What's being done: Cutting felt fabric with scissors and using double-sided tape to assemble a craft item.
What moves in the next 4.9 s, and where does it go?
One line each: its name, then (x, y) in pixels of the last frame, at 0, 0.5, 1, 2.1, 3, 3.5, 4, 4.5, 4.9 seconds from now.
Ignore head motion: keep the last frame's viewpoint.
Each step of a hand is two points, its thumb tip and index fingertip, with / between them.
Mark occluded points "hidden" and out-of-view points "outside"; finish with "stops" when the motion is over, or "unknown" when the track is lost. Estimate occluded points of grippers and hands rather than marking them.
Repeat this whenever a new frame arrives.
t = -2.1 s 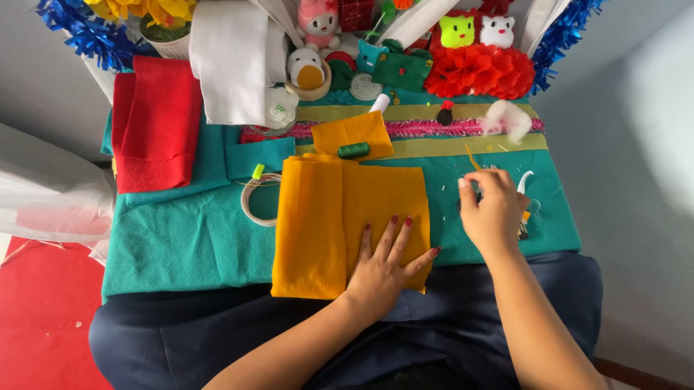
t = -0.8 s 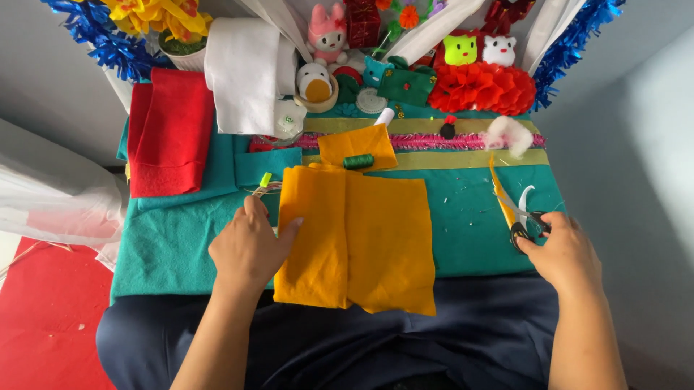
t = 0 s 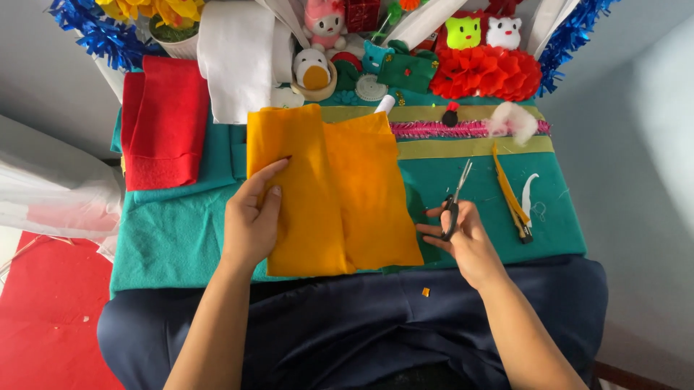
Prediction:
large folded yellow felt sheet: (329, 193) (321, 187) (319, 206) (301, 223) (269, 204) (276, 209) (283, 213) (313, 177) (308, 198)
black-handled scissors: (454, 202) (409, 233) (418, 316) (410, 274) (418, 251) (396, 250) (369, 255) (418, 232) (414, 238)
left hand: (273, 189)/(285, 159) (304, 216)/(278, 145) (268, 174)/(299, 196) (263, 194)/(307, 129) (328, 279)/(338, 264) (356, 283)/(345, 277) (264, 145)/(262, 138) (311, 101)/(307, 84) (377, 175)/(367, 158)
right hand: (447, 210)/(443, 208) (407, 250)/(417, 229) (397, 327)/(417, 294) (385, 289)/(409, 264) (404, 259)/(410, 269) (372, 269)/(382, 248) (356, 272)/(371, 255) (400, 245)/(417, 230) (396, 252)/(414, 238)

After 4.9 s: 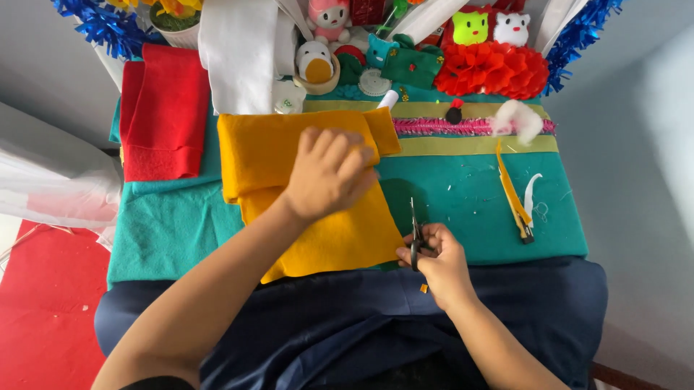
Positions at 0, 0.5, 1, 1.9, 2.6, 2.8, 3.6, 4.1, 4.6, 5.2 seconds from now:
black-handled scissors: (414, 236) (430, 252) (415, 293) (412, 286) stops
left hand: (378, 172)/(369, 154) (380, 248)/(384, 248) (390, 255)/(393, 258) (388, 256)/(396, 259) (391, 260)/(397, 261) (391, 258)/(396, 262) (392, 253)/(395, 252) (388, 262)/(395, 257) stops
right hand: (395, 250)/(413, 236) (417, 260)/(419, 266) (411, 297)/(410, 320) (404, 290)/(408, 315) (402, 289)/(408, 313) (402, 291)/(408, 314) (401, 290)/(407, 314) stops

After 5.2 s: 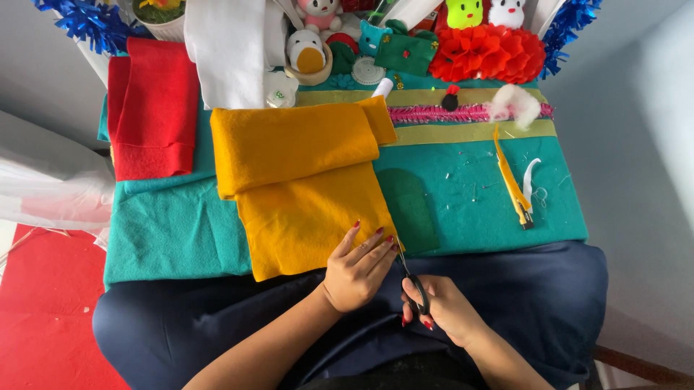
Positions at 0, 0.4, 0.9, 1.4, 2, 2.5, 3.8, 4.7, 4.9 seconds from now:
black-handled scissors: (409, 275) (409, 275) (405, 277) (404, 276) (405, 277) (405, 278) (461, 260) (441, 235) (439, 234)
left hand: (389, 257)/(397, 250) (392, 259)/(396, 256) (378, 259)/(390, 255) (384, 259)/(394, 256) (385, 258)/(394, 253) (386, 259)/(396, 253) (389, 261)/(394, 260) (399, 257)/(390, 274) (401, 255)/(393, 269)
right hand: (401, 279)/(405, 303) (403, 280)/(404, 304) (398, 280)/(401, 305) (396, 280)/(401, 304) (396, 286)/(401, 305) (395, 284)/(402, 304) (459, 282)/(472, 277) (448, 246)/(456, 248) (444, 245)/(453, 246)

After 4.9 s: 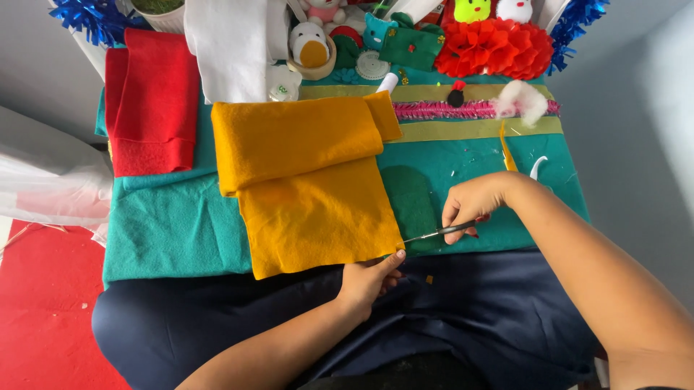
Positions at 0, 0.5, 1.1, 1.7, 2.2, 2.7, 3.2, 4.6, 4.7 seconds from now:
black-handled scissors: (442, 231) (438, 233) (438, 234) (438, 235) (438, 235) (446, 224) (428, 169) stops
tiny yellow felt square: hidden hidden hidden (400, 245) (400, 245) (400, 245) hidden (413, 209) (413, 215)
left hand: (404, 252)/(396, 267) (404, 252)/(398, 270) (404, 251)/(400, 267) (404, 251)/(400, 267) (403, 251)/(400, 267) (407, 260)/(398, 272) (421, 284)/(420, 255) (365, 244)/(369, 228) (364, 244)/(370, 227)
right hand: (447, 243)/(457, 243) (446, 244)/(452, 245) (447, 245)/(456, 246) (446, 246)/(455, 247) (448, 246)/(453, 247) (462, 242)/(466, 237) (432, 195)/(436, 196) (422, 211)/(418, 214) (420, 213)/(417, 216)

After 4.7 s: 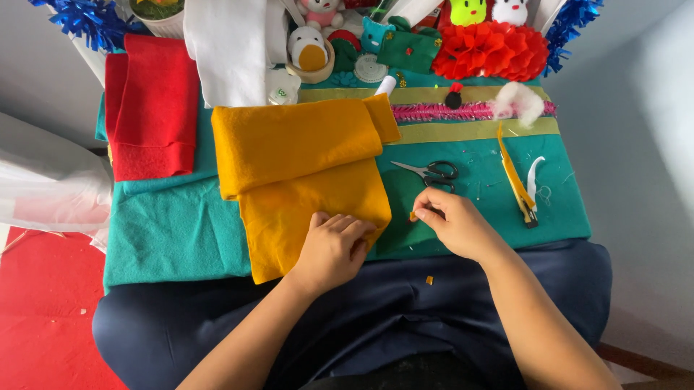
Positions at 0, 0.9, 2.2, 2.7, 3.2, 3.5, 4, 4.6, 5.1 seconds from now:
black-handled scissors: (427, 172) (427, 172) (427, 172) (427, 172) (427, 172) (427, 172) (455, 153) (461, 149) (459, 149)
dark green arched felt piece: (406, 212) (406, 212) (406, 212) (406, 212) (406, 212) (406, 212) (406, 212) (411, 216) (430, 189)
tiny yellow felt square: (413, 216) (418, 229) (385, 210) stops
left hand: (365, 245)/(371, 228) (383, 237)/(372, 199) (395, 250)/(376, 219) (396, 248)/(384, 216) (376, 242)/(373, 226) (382, 238)/(370, 238) (374, 239)/(365, 236) (375, 241)/(366, 235) (387, 250)/(379, 226)
right hand: (420, 214)/(417, 217) (424, 227)/(421, 228) (391, 205)/(391, 202) (404, 204)/(391, 206) (453, 171)/(452, 169) (448, 196)/(447, 193) (463, 169)/(474, 162) (434, 200)/(433, 201) (472, 164)/(481, 152)

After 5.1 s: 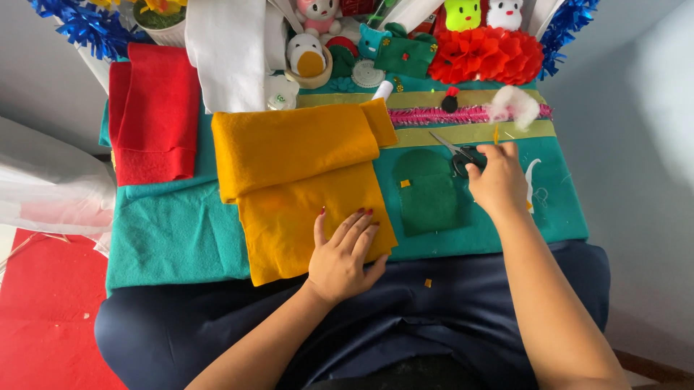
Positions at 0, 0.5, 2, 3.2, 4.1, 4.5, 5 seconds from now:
black-handled scissors: (457, 152) (462, 151) (399, 289) (398, 290) (416, 303) (442, 287) (446, 274)
left hand: (385, 252)/(376, 228) (370, 264)/(384, 244) (386, 251)/(382, 258) (387, 256)/(385, 259) (380, 252)/(382, 259) (397, 265)/(399, 278) (393, 259)/(394, 267)
right hand: (470, 167)/(479, 155) (465, 178)/(473, 170) (388, 292)/(405, 314) (386, 294)/(398, 320) (405, 325)/(414, 316) (434, 306)/(445, 301) (443, 292)/(459, 289)

